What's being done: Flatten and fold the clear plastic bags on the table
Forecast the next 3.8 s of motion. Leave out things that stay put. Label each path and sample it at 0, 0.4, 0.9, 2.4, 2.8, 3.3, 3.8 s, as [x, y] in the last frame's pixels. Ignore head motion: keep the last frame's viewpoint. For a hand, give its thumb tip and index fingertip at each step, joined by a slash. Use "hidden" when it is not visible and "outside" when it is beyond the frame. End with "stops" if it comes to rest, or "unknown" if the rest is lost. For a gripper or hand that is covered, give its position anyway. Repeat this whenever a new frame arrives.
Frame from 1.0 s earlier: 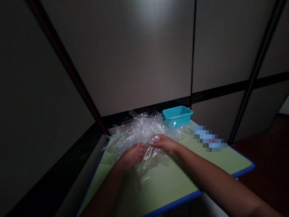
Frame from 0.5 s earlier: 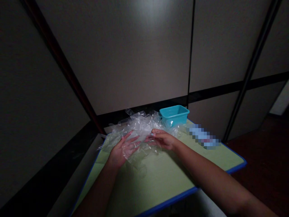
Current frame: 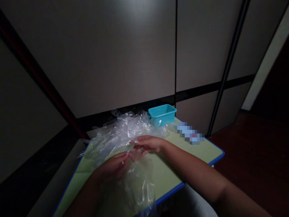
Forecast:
clear plastic bag: [138, 181] [141, 182] [141, 176] [141, 150] [140, 153] [139, 157] [143, 164]
left hand: [129, 154]/[131, 157] [136, 157]/[142, 159] [132, 155]/[131, 161] [120, 143]/[133, 143] [126, 148]/[129, 145] [116, 143]/[120, 154] [139, 162]/[139, 148]
right hand: [136, 143]/[132, 145] [135, 153]/[130, 148] [142, 149]/[144, 147] [149, 128]/[150, 129] [149, 135]/[149, 136] [150, 142]/[151, 140] [150, 141]/[151, 138]

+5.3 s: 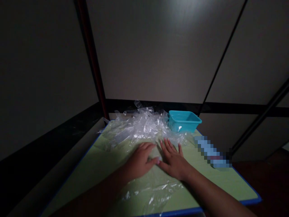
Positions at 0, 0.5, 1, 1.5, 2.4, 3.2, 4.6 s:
clear plastic bag: [150, 181] [147, 182] [144, 181] [149, 181] [152, 181] [148, 173] [150, 174]
left hand: [156, 159]/[157, 146] [153, 160]/[149, 156] [150, 149]/[147, 147] [156, 158]/[155, 142] [158, 165]/[154, 143] [147, 143]/[137, 121] [154, 165]/[156, 144]

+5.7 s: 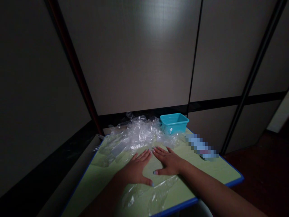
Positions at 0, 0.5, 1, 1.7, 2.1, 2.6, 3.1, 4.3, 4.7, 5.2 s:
left hand: [152, 185]/[152, 154] [153, 185]/[152, 154] [151, 171]/[150, 153] [154, 175]/[149, 148] [158, 189]/[153, 155] [158, 190]/[152, 155] [158, 188]/[153, 155] [161, 190]/[160, 158] [165, 196]/[163, 161] [153, 166]/[147, 153]
right hand: [156, 177]/[152, 151] [156, 177]/[153, 151] [156, 178]/[152, 151] [156, 165]/[156, 144] [155, 173]/[152, 152] [157, 166]/[154, 150] [158, 165]/[157, 147] stops

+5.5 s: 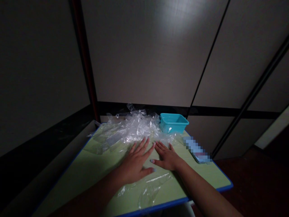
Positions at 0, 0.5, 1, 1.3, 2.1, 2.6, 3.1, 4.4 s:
left hand: [153, 171]/[154, 148] [157, 184]/[157, 157] [148, 164]/[147, 150] [147, 160]/[143, 145] [148, 164]/[147, 146] [150, 173]/[151, 152] [143, 165]/[141, 148] [143, 181]/[146, 149]

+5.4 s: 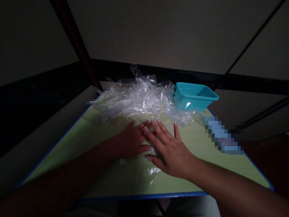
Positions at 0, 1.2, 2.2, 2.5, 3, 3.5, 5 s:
clear plastic bag: [141, 154] [145, 155] [145, 146] [148, 144] [149, 142] stops
left hand: [150, 149]/[156, 134] [152, 148]/[156, 129] [150, 140]/[147, 141] [147, 136]/[145, 138] [147, 135]/[145, 137] [146, 137]/[145, 138] [154, 156]/[164, 143]
right hand: [150, 160]/[145, 131] [167, 214]/[147, 178] [171, 168]/[171, 156] [172, 167]/[171, 156] [178, 157]/[177, 154] [176, 152]/[177, 153] [175, 152]/[180, 141]

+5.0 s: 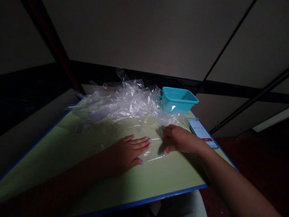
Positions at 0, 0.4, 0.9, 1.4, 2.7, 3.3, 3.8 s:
clear plastic bag: [138, 148] [137, 147] [136, 151] [131, 153] [129, 149] [127, 153] [127, 156]
left hand: [142, 161]/[152, 146] [137, 147]/[145, 133] [136, 149]/[145, 135] [136, 142]/[143, 128] [117, 124]/[114, 125] [124, 131]/[121, 133] [124, 145]/[121, 145]
right hand: [162, 155]/[167, 143] [153, 208]/[138, 166] [155, 200]/[147, 157] [160, 170]/[159, 140] [140, 147]/[139, 126] [140, 147]/[139, 125] [137, 150]/[133, 127]

